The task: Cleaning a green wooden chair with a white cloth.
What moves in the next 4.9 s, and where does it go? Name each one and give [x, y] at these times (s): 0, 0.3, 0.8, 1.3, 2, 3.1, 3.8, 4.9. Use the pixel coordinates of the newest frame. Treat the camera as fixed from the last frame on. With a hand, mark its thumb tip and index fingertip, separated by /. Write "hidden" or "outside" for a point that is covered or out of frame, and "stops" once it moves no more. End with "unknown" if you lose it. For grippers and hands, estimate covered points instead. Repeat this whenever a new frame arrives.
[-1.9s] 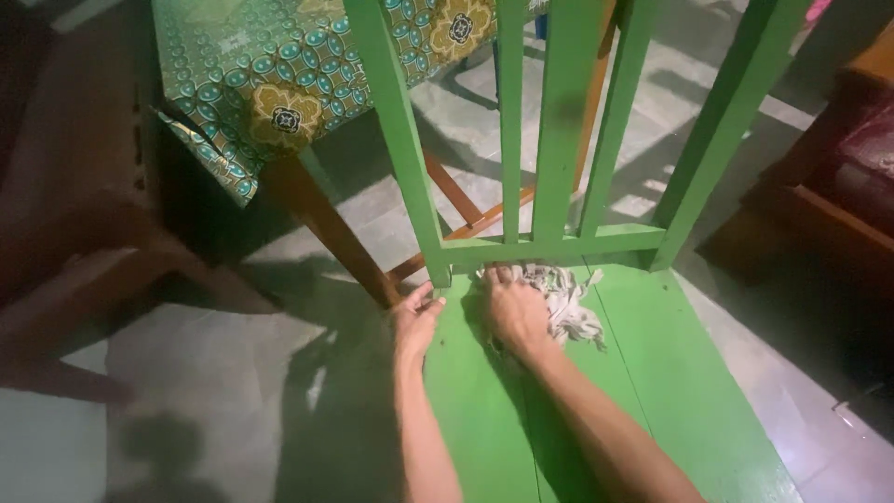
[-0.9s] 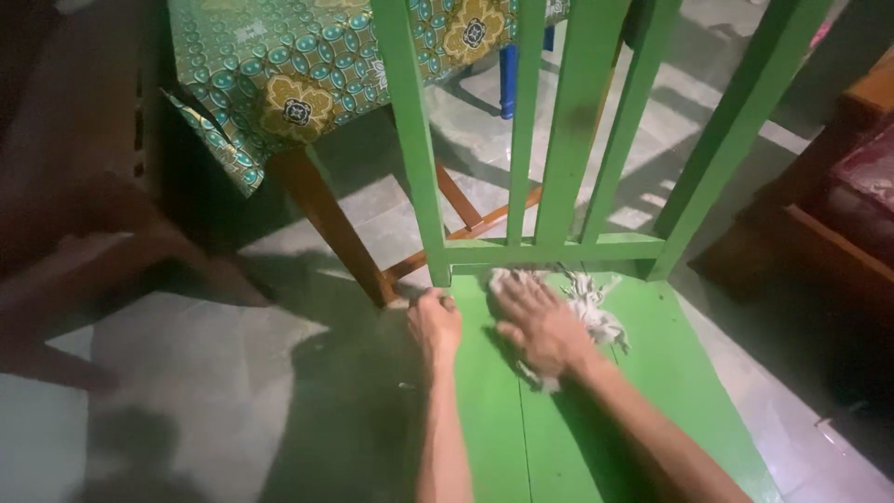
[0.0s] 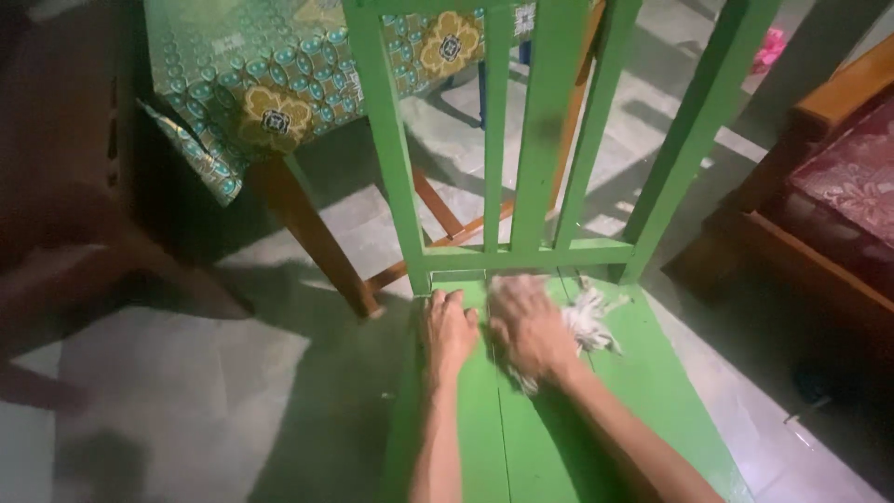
white cloth: [562, 321] [574, 323] [582, 314] [531, 327] [468, 335] [431, 351] [432, 357] [419, 401]
left hand: [470, 310]/[459, 291] [482, 318]/[465, 297] [484, 316]/[464, 294] [482, 319]/[463, 296] [415, 316]/[416, 302] [381, 357]/[378, 353] [411, 415]/[407, 402] [326, 456]/[332, 437]
right hand: [505, 314]/[508, 289] [517, 311]/[531, 278] [530, 306]/[525, 276] [524, 348]/[523, 296] [458, 351]/[442, 314] [430, 361]/[405, 329] [428, 418]/[398, 375] [408, 453]/[373, 435]

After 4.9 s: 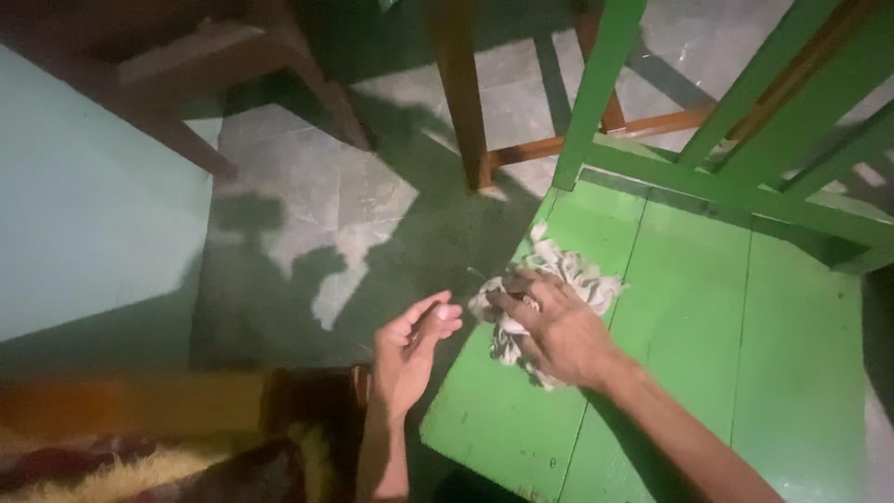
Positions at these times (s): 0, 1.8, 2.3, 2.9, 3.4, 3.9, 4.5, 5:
white cloth: [548, 300] [628, 351] [756, 354] [753, 381] [721, 426] [722, 449] [744, 481] outside
right hand: [517, 343]/[490, 312] [590, 392]/[569, 361] [688, 369]/[679, 335] [686, 413]/[684, 367] [665, 446]/[666, 389] [669, 484]/[674, 419] outside/[700, 447] outside/[821, 476]

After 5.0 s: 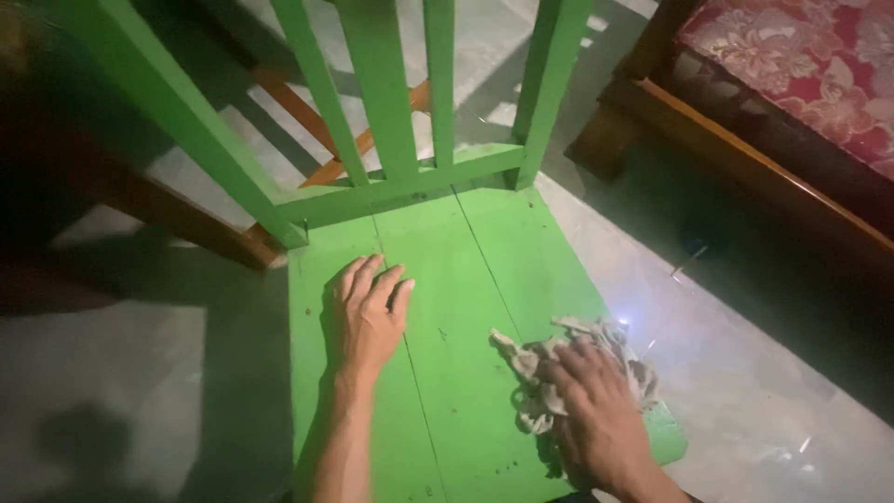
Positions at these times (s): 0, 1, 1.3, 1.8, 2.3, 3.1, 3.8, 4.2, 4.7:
white cloth: [576, 370] [572, 341] [556, 316] [523, 275] [511, 232] [504, 217] [503, 217] [498, 217] [486, 219]
left hand: [409, 284]/[398, 269] [406, 269]/[393, 252] [408, 267]/[393, 249] [410, 267]/[388, 248] [410, 264]/[389, 246] stops
right hand: [556, 422]/[544, 372] [564, 368]/[553, 315] [541, 341]/[530, 289] [512, 281]/[516, 239] [499, 239]/[512, 199] [498, 224]/[510, 190] [500, 218]/[514, 190] [501, 222]/[510, 190] [467, 223]/[476, 183]

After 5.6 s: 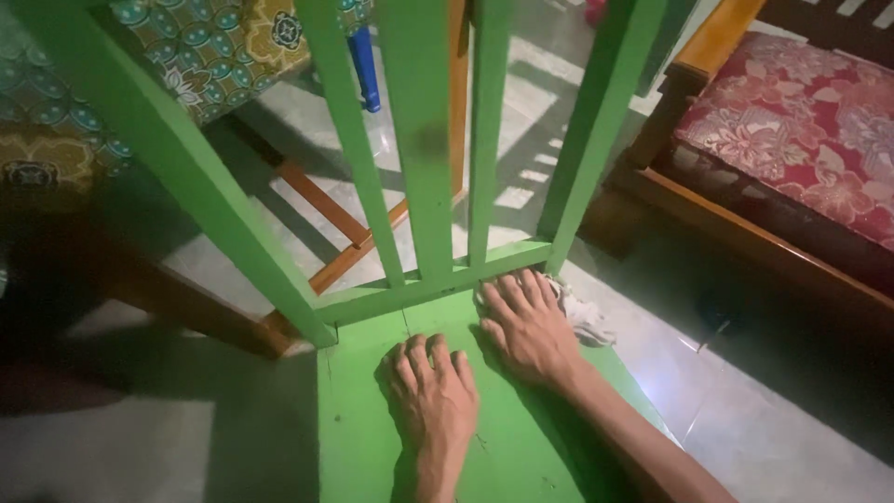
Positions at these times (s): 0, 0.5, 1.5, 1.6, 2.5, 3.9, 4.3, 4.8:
white cloth: [566, 310] [571, 313] [561, 319] [561, 321] [537, 312] [569, 314] [569, 320] [569, 311]
right hand: [485, 325]/[488, 285] [476, 306]/[493, 278] [480, 339]/[474, 299] [473, 344]/[467, 303] [455, 333]/[442, 307] [495, 309]/[498, 284] [488, 298]/[495, 282] [486, 303]/[493, 287]

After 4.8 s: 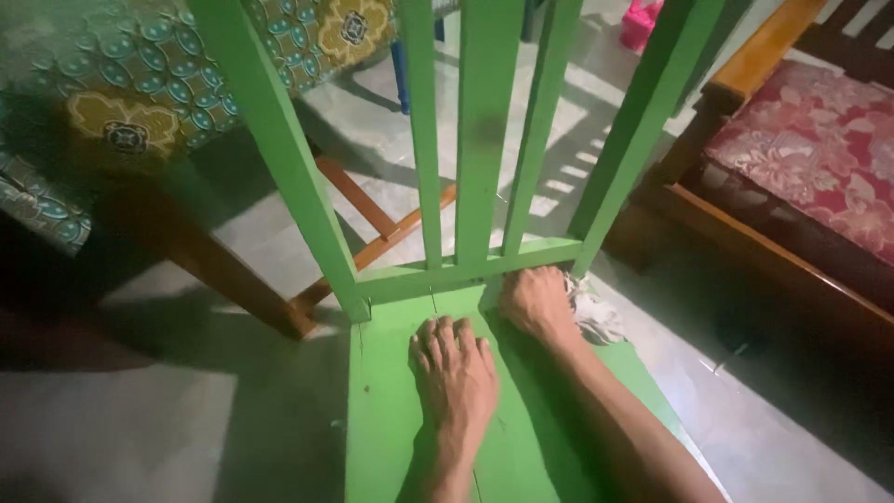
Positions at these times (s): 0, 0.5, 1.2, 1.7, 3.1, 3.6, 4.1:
white cloth: [587, 309] [587, 314] [576, 332] [591, 330] [542, 305] [503, 319] [507, 316]
left hand: [484, 343]/[462, 324] [484, 346]/[463, 324] [481, 344]/[459, 324] [482, 345]/[461, 324] [481, 347]/[461, 323] [484, 360]/[462, 321] [481, 362]/[461, 322]
right hand: [508, 295]/[515, 281] [509, 293]/[513, 281] [486, 342]/[499, 290] [509, 308]/[513, 279] [562, 266]/[548, 260] [527, 273]/[511, 269] [527, 273]/[513, 264]

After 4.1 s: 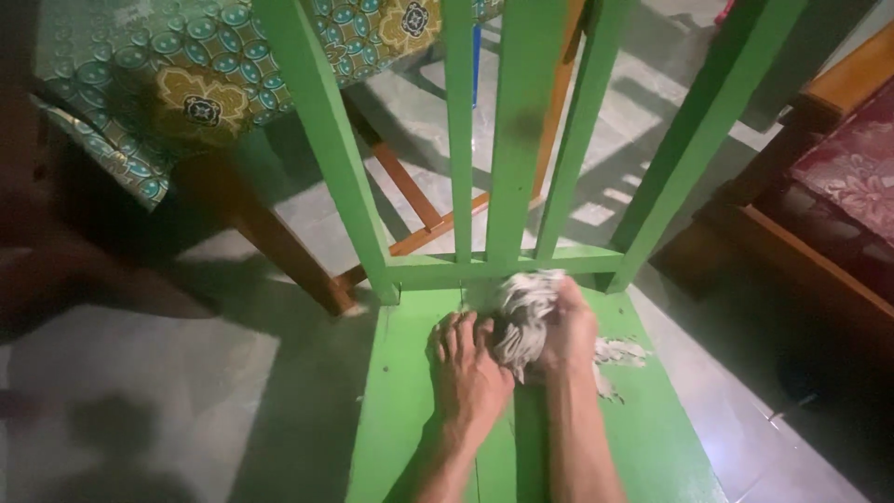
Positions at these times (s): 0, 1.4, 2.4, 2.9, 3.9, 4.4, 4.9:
white cloth: [534, 321] [496, 325] [433, 324] [423, 323] [452, 343] [454, 338] [462, 336]
left hand: [501, 363]/[486, 321] [501, 359]/[470, 323] [408, 318]/[412, 303] [388, 296]/[408, 293] [418, 290]/[423, 287] [421, 295]/[423, 289] [433, 296]/[431, 288]
right hand: [560, 281]/[547, 269] [507, 288]/[497, 275] [447, 298]/[439, 281] [440, 301]/[430, 278] [522, 282]/[521, 283] [532, 275]/[524, 269] [547, 273]/[536, 263]

